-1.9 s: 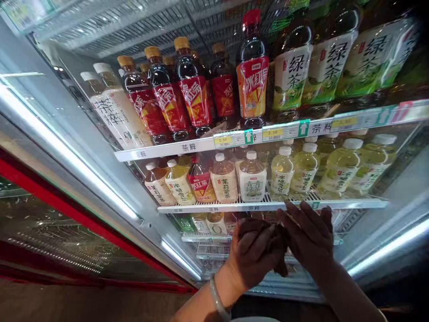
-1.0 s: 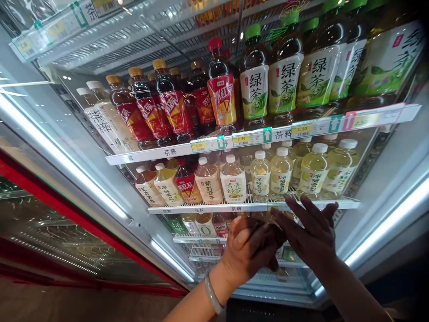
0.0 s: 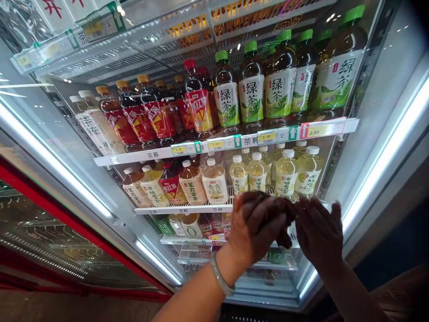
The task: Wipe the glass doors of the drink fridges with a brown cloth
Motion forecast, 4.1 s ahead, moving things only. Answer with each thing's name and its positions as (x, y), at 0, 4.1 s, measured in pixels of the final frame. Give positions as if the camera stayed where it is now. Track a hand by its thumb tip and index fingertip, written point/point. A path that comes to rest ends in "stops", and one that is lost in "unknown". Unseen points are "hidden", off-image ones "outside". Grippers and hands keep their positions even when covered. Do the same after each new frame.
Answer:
brown cloth: (275, 213) (358, 217)
left hand: (280, 218)/(287, 219) (318, 253)/(338, 229)
right hand: (294, 216)/(296, 206) (342, 231)/(348, 218)

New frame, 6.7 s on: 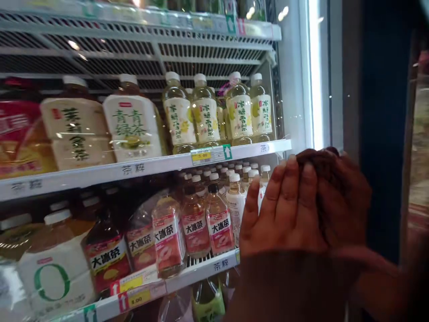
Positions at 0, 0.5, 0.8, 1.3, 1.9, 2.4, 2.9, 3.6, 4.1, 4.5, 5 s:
brown cloth: hidden hidden (303, 179) (299, 216) (297, 222) (268, 227) (187, 246) (196, 218) (143, 251) (102, 259) outside
left hand: (367, 241)/(309, 172) (335, 233)/(294, 174) (339, 235)/(291, 174) (328, 299)/(273, 209) (319, 303)/(264, 212) (208, 284)/(176, 203) (102, 243)/(89, 180) (106, 241)/(100, 181) (44, 272)/(45, 206) (3, 301)/(35, 225) outside

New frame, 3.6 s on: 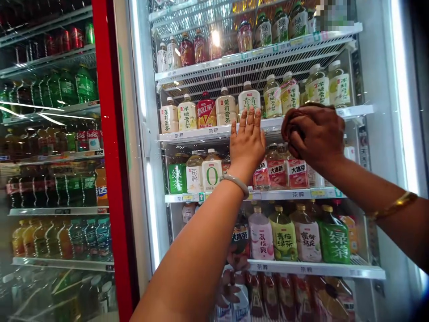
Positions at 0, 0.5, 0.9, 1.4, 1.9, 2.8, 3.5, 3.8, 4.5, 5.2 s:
brown cloth: (303, 121) (278, 133) (266, 131) (233, 136) (221, 147) (194, 139) (171, 143) (173, 144) (202, 167) (256, 165)
left hand: (261, 132)/(258, 112) (242, 139)/(242, 119) (234, 144)/(239, 125) (217, 145)/(221, 126) (207, 146)/(205, 128) (178, 163)/(181, 145) (157, 161)/(153, 143) (158, 160)/(157, 143) (188, 182)/(184, 165) (234, 195)/(239, 177)
right hand: (283, 134)/(282, 127) (262, 140)/(262, 134) (250, 146)/(250, 139) (222, 147)/(223, 141) (215, 162)/(214, 158) (189, 157)/(186, 153) (157, 167)/(154, 157) (168, 166)/(166, 155) (196, 187)/(189, 176) (245, 183)/(241, 176)

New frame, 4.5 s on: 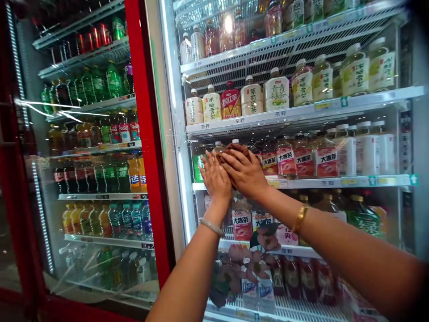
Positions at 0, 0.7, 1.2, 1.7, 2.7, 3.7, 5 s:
brown cloth: (235, 152) (290, 149) (312, 156) (339, 171) (380, 204) hidden (371, 215)
left hand: (220, 167)/(214, 151) (265, 179)/(273, 161) (284, 174)/(284, 152) (292, 205)/(286, 183) (298, 222)/(294, 200) (311, 233)/(307, 207) (351, 236)/(345, 207)
right hand: (230, 171)/(222, 161) (279, 167)/(274, 160) (292, 176)/(286, 166) (322, 185)/(319, 171) (355, 215)/(358, 199) unknown

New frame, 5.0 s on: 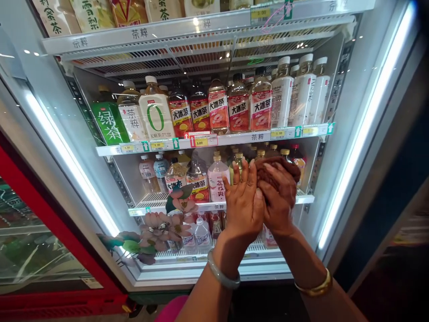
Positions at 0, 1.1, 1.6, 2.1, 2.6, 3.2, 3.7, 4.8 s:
brown cloth: (278, 170) (278, 162) (309, 170) (317, 168) (356, 121) (352, 144) (362, 118) (305, 178)
left hand: (256, 193)/(255, 164) (274, 205)/(270, 180) (303, 204)/(316, 171) (320, 191)/(339, 170) (344, 141)/(369, 126) (341, 153)/(365, 143) (362, 142)/(356, 139) (316, 195)/(324, 195)
right hand: (263, 189)/(257, 181) (276, 186)/(261, 166) (343, 167)/(315, 155) (318, 168)/(332, 146) (329, 168)/(345, 147) (325, 168)/(346, 149) (326, 169)/(358, 151) (328, 169)/(346, 149)

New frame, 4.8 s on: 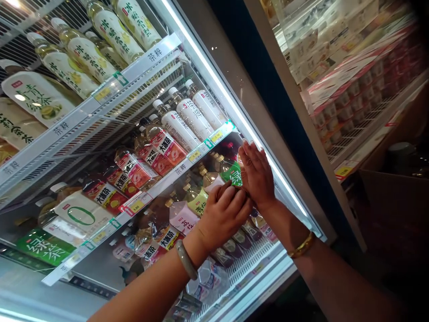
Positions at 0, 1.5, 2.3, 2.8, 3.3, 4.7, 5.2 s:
brown cloth: (228, 190) (258, 111) (267, 184) (281, 177) (268, 176) (239, 200) (249, 195)
left hand: (243, 198)/(249, 194) (275, 128)/(272, 128) (278, 190)/(283, 186) (290, 189)/(284, 171) (261, 225)/(246, 198) (233, 232)/(215, 210) (235, 232)/(216, 210)
right hand: (243, 167)/(238, 147) (278, 155)/(276, 133) (276, 163)/(269, 145) unknown

